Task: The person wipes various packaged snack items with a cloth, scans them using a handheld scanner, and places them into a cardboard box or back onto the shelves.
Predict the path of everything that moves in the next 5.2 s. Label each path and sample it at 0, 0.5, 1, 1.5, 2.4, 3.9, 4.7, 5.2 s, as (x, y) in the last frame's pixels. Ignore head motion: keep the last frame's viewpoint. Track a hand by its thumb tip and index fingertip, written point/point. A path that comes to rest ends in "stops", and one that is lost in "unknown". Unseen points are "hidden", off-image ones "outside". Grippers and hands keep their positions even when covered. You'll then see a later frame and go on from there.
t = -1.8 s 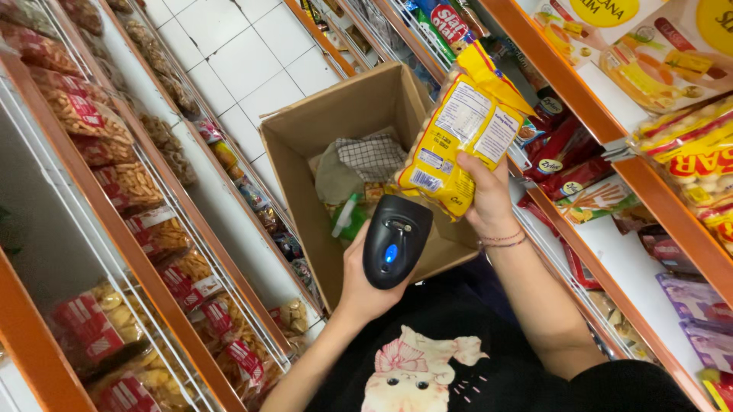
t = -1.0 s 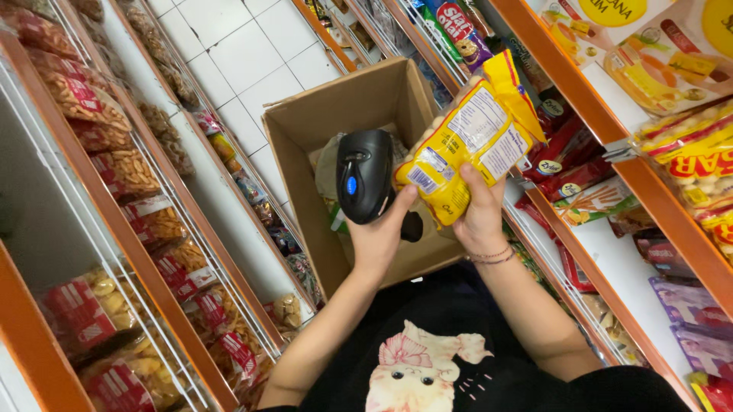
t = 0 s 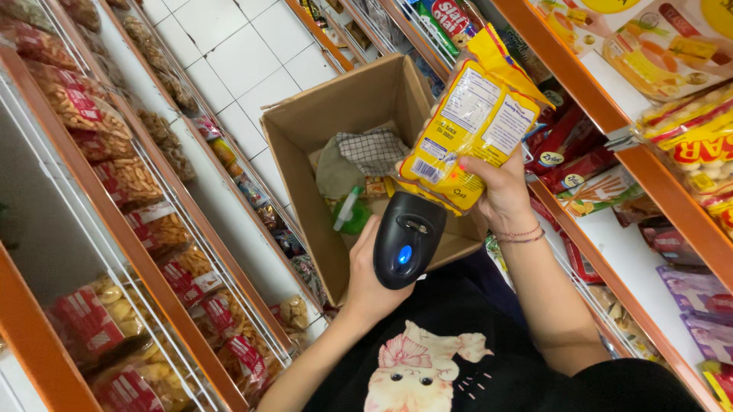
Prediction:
black handheld barcode scanner: (407, 238) (414, 204) (412, 201) hidden hidden hidden (421, 253) (421, 253)
yellow Gangsar peanut bag: (475, 121) (514, 129) (517, 181) (525, 181) outside outside hidden hidden
left hand: (413, 260)/(408, 230) (406, 237)/(395, 209) (401, 214)/(397, 196) (495, 230)/(500, 182) outside outside (481, 245)/(473, 237) (418, 220)/(417, 204)
right hand: (458, 162)/(472, 110) (487, 165)/(533, 125) (489, 209)/(530, 179) (522, 224)/(549, 179) outside outside (604, 283)/(622, 265) (477, 229)/(478, 204)

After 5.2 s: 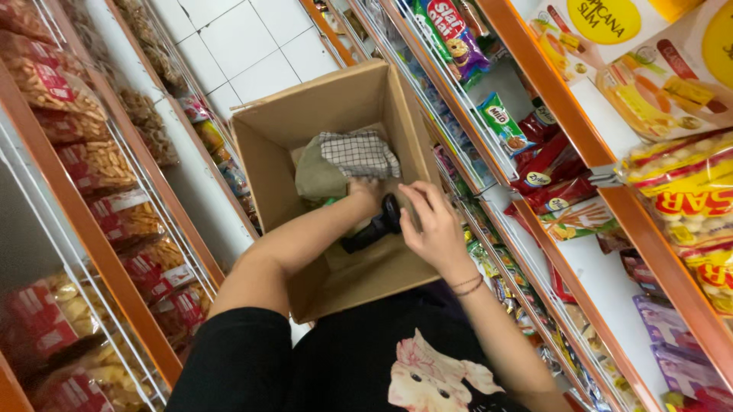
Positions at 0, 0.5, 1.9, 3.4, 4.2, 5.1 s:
yellow Gangsar peanut bag: hidden hidden (408, 189) (453, 226) (490, 219) (487, 257)
olive green cloth: (317, 175) (317, 175) (310, 171) (414, 207) (400, 295) (463, 362)
left hand: (377, 207)/(378, 191) (374, 200)/(372, 191) (326, 170)/(323, 169) (449, 226)/(420, 170) (371, 307)/(388, 266) (452, 390)/(480, 375)
right hand: (404, 211)/(403, 186) (402, 205)/(400, 182) (388, 208)/(414, 157) (469, 232)/(438, 202) (612, 244)/(548, 198) (539, 244)/(493, 229)

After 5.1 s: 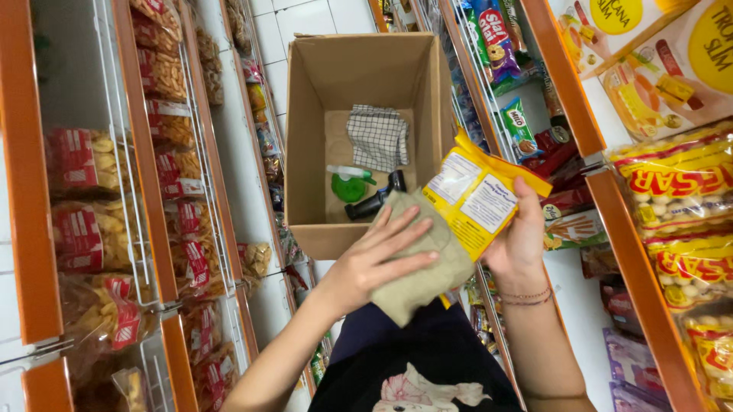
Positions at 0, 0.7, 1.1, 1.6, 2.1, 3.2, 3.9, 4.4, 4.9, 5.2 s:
yellow Gangsar peanut bag: (472, 206) (430, 193) (430, 119) (469, 115) (453, 145) (452, 110) (446, 76) (404, 82) (431, 84) (431, 121)
olive green cloth: (420, 259) (382, 76) (389, 104) (350, 123) (383, 119) stops
white checkered cloth: (377, 137) (377, 137) (377, 137) (377, 137) (373, 124) (412, 47) (364, 100) (326, 58) (350, 97) (350, 39)
left hand: (403, 269)/(433, 255) (412, 154)/(417, 102) (408, 219)/(440, 188) (381, 187)/(375, 172) (384, 146)/(394, 122) (434, 123)/(442, 42) (381, 158)/(396, 151) (357, 136)/(341, 77) (369, 167)/(396, 165) (391, 135)/(411, 94)
right hand: (521, 177)/(485, 162) (457, 180)/(425, 164) (486, 97)/(452, 75) (538, 98)/(508, 79) (504, 129)/(486, 117) (452, 123)/(428, 105) (512, 69)/(480, 42) (450, 80)/(447, 59) (482, 78)/(454, 61) (438, 141)/(427, 123)

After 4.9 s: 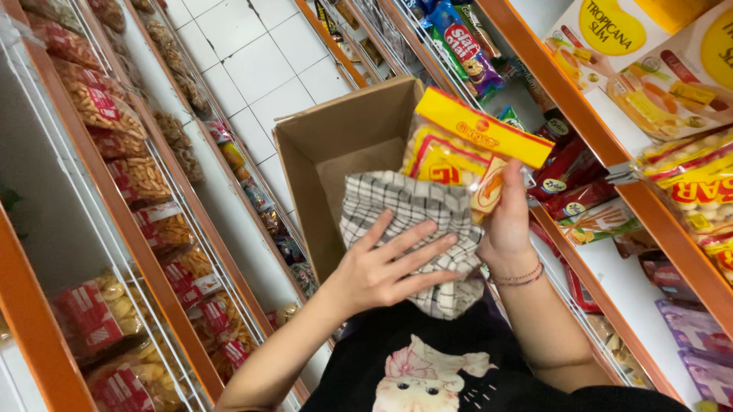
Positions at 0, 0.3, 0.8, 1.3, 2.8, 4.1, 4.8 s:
black handheld barcode scanner: (402, 217) (402, 217) (402, 217) (402, 217) (449, 218) (470, 249) (424, 192)
yellow Gangsar peanut bag: (464, 166) (459, 182) (485, 154) (485, 194) (509, 215) (527, 139) (537, 173)
white checkered cloth: (415, 238) (416, 204) (422, 224) (365, 189) (380, 177) stops
left hand: (431, 270)/(462, 267) (450, 242)/(463, 203) (438, 259)/(461, 260) (391, 189)/(392, 183) (432, 231)/(407, 185) (455, 295)/(444, 249) (413, 228)/(431, 187)
right hand: (523, 159)/(478, 135) (475, 204)/(453, 181) (543, 143)/(500, 121) (532, 212)/(506, 165) (548, 207)/(489, 181) (513, 166)/(515, 131) (511, 193)/(544, 169)

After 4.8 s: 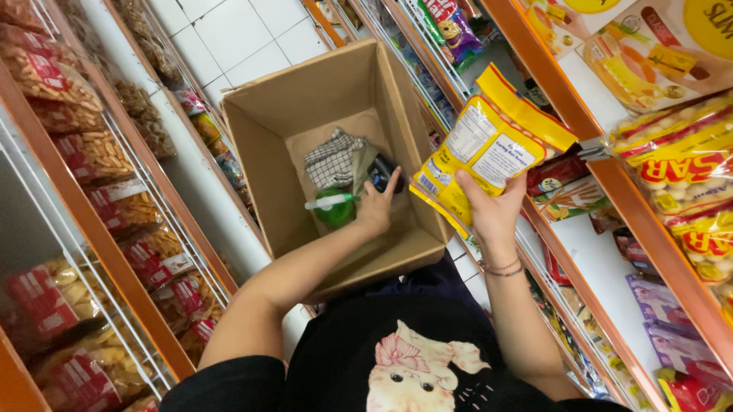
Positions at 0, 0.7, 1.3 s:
black handheld barcode scanner: (384, 174) (416, 199) (485, 253)
yellow Gangsar peanut bag: (487, 151) (477, 184) (580, 264)
left hand: (380, 211)/(396, 167) (457, 242)/(445, 175) (566, 293)/(584, 221)
right hand: (462, 173)/(494, 146) (468, 221)/(495, 183) (534, 326)/(598, 270)

